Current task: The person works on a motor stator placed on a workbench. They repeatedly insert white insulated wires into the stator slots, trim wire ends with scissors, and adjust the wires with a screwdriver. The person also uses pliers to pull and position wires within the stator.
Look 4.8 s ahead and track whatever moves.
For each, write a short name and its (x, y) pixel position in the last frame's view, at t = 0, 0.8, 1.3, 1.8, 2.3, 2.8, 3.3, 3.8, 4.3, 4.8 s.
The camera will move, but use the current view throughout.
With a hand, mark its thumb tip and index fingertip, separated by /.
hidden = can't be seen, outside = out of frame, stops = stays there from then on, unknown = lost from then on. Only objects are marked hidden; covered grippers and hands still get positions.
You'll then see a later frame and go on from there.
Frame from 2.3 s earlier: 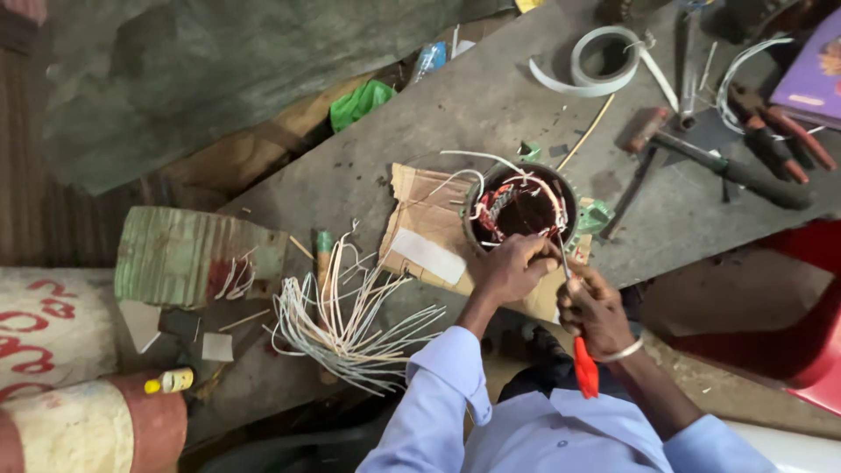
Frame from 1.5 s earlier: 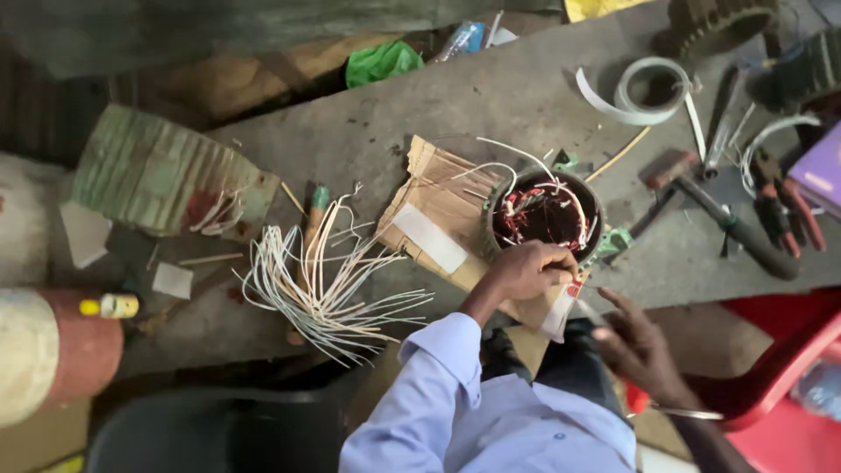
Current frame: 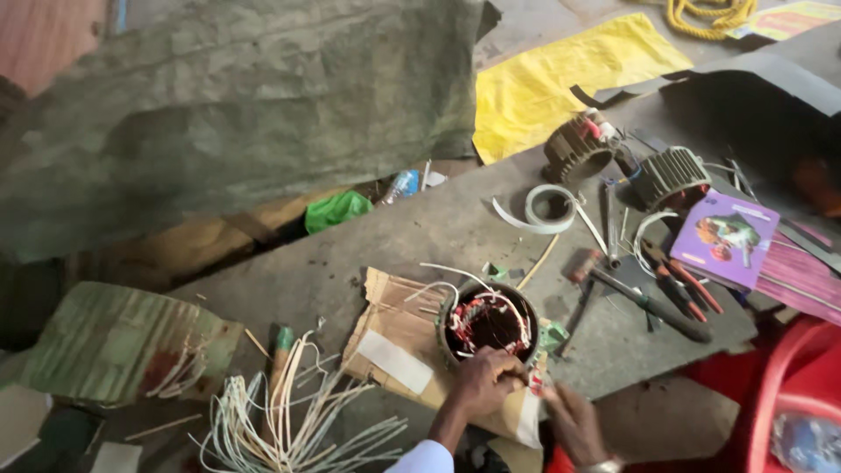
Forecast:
red-handled scissors: (557, 449) (581, 332) (534, 299) (577, 309) (549, 395) (596, 377) (601, 391) (594, 389) (593, 373) (555, 350)
left hand: (521, 384)/(522, 375) (507, 380)/(512, 370) (522, 370)/(529, 362) (531, 372)/(537, 364) (529, 380)/(530, 375) (527, 379)/(530, 369) (526, 372)/(533, 362) (529, 370)/(531, 358) stops
right hand: (547, 385)/(542, 384) (541, 402)/(546, 375) (529, 375)/(514, 364) (571, 389)/(569, 372) (512, 359)/(521, 354) (553, 398)/(549, 379) (566, 376)/(562, 373) (560, 368)/(559, 365) (560, 362)/(564, 359) (545, 340)/(539, 325)

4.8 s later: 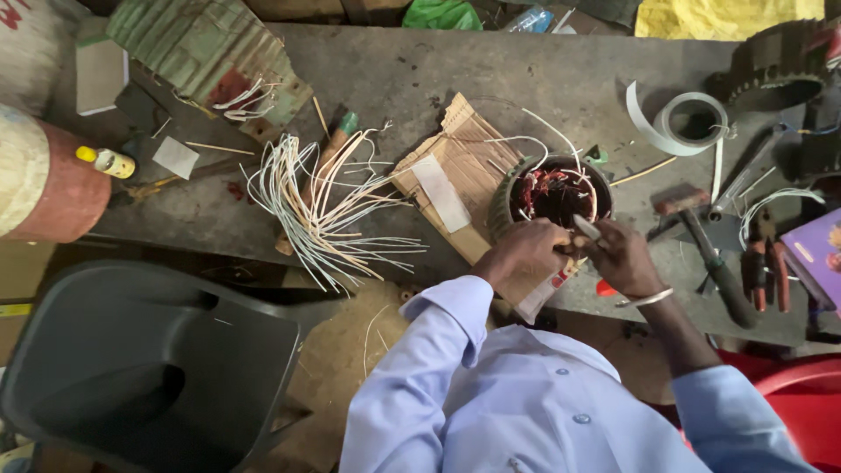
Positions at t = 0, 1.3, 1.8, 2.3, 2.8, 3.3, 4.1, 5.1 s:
red-handled scissors: (598, 260) (643, 300) (643, 298) (612, 286) (673, 261) (654, 246) (609, 309) (698, 250)
right hand: (595, 246)/(597, 232) (600, 293)/(606, 258) (593, 291)/(594, 252) (587, 269)/(605, 275) (595, 292)/(610, 268) (591, 287)/(605, 264) (603, 265)/(606, 284) (623, 276)/(633, 260)

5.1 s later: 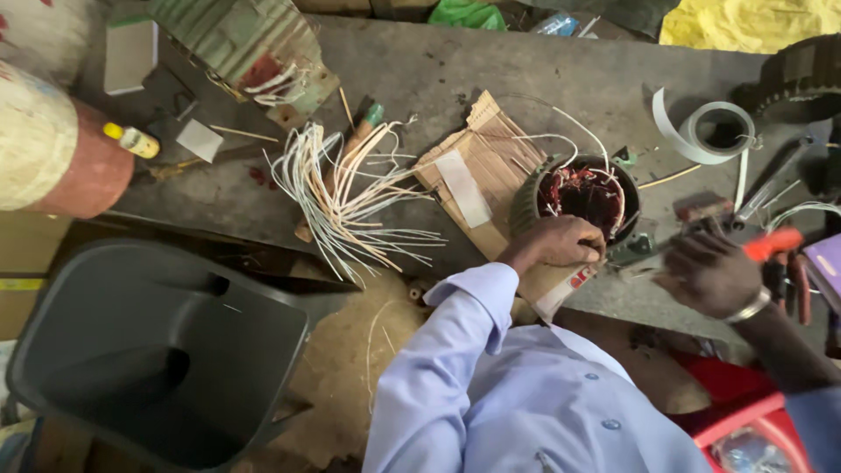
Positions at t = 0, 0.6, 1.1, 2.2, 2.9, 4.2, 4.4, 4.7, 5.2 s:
red-handled scissors: (723, 256) (625, 309) (656, 305) (695, 241) (594, 320) (649, 313) (622, 322) (645, 315) (615, 306)
left hand: (595, 259)/(600, 255) (590, 256)/(594, 252) (587, 257)/(591, 250) (581, 265)/(590, 255) (583, 267)/(587, 262) stops
right hand: (644, 279)/(655, 264) (604, 298)/(610, 258) (607, 294)/(607, 246) (609, 290)/(624, 261) (598, 269)/(590, 283) (607, 313)/(615, 272) (584, 315)/(585, 270) (599, 309)/(598, 256) (585, 282)/(590, 277)

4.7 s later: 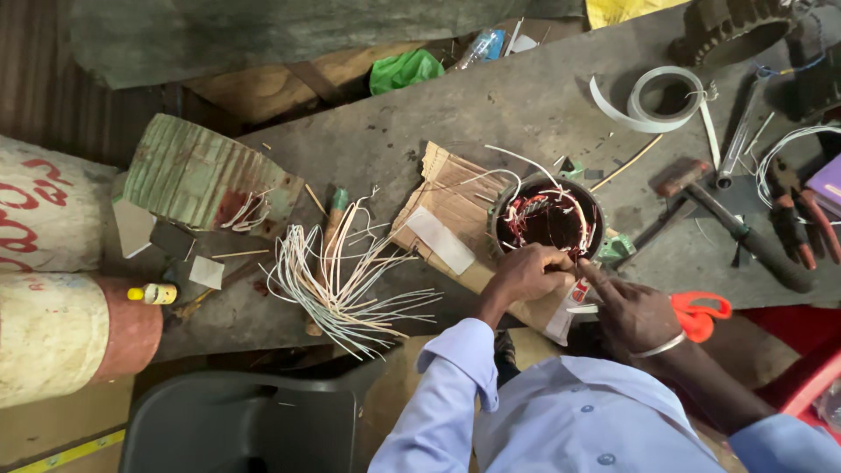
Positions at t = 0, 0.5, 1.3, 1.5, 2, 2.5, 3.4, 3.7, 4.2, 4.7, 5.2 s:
red-handled scissors: (654, 313) (625, 308) (591, 355) (664, 357) (643, 365) (632, 368) (645, 175) (634, 175) (651, 170) (631, 315) (602, 340)
left hand: (570, 279)/(573, 269) (570, 279)/(576, 272) (572, 279)/(570, 274) (570, 280)/(570, 276) (568, 279)/(570, 275) (571, 282)/(576, 277) (596, 265)/(604, 258) (596, 259)/(600, 250) (596, 259)/(604, 251) (587, 258)/(593, 248) (572, 269)/(573, 262)
right hand: (608, 318)/(586, 267) (586, 293)/(591, 285) (589, 303)/(588, 277) (661, 301)/(658, 298) (635, 309)/(635, 300) (644, 307)/(644, 293) (639, 266)/(620, 258) (634, 254)/(623, 247) (651, 255)/(641, 248) (621, 292)/(601, 252) (600, 285)/(584, 263)

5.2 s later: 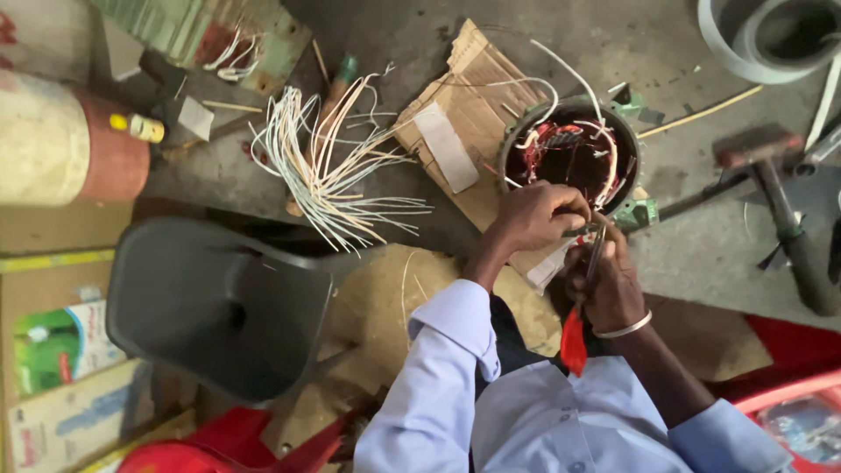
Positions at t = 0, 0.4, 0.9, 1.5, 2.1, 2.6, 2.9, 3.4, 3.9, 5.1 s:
red-handled scissors: (581, 302) (564, 309) (550, 295) (652, 295) (655, 296) (652, 290) (613, 307) (633, 290) (617, 293) (632, 298)
left hand: (579, 222)/(584, 214) (573, 230)/(576, 227) (565, 238)/(571, 234) (564, 245)/(570, 238) (566, 246)/(574, 238) (572, 246)/(579, 237) (577, 241)/(584, 238) (586, 239)/(595, 229) (580, 232)/(587, 224) (580, 235)/(589, 224)
right hand: (602, 246)/(596, 218) (585, 261)/(586, 236) (582, 259)/(578, 253) (592, 284)/(606, 271) (603, 296)/(609, 246) (589, 283)/(595, 233) (580, 281)/(583, 258) (609, 268)/(611, 246) (596, 258)/(604, 221) (615, 220)/(619, 232)

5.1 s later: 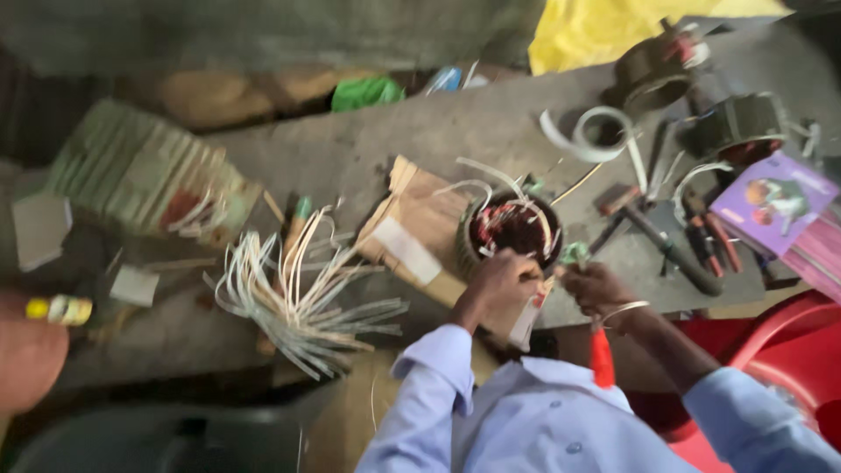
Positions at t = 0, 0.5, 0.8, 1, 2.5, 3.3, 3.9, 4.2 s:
red-handled scissors: (595, 326) (578, 314) (611, 322) (600, 279) (594, 341) (612, 241) (615, 295) (589, 326)
right hand: (556, 269)/(562, 279) (558, 285)/(561, 290) (578, 295)/(585, 299) (567, 309)/(577, 281) (578, 286)/(586, 311) (582, 303)/(578, 280) (572, 287)/(574, 282) (568, 297)/(560, 278)

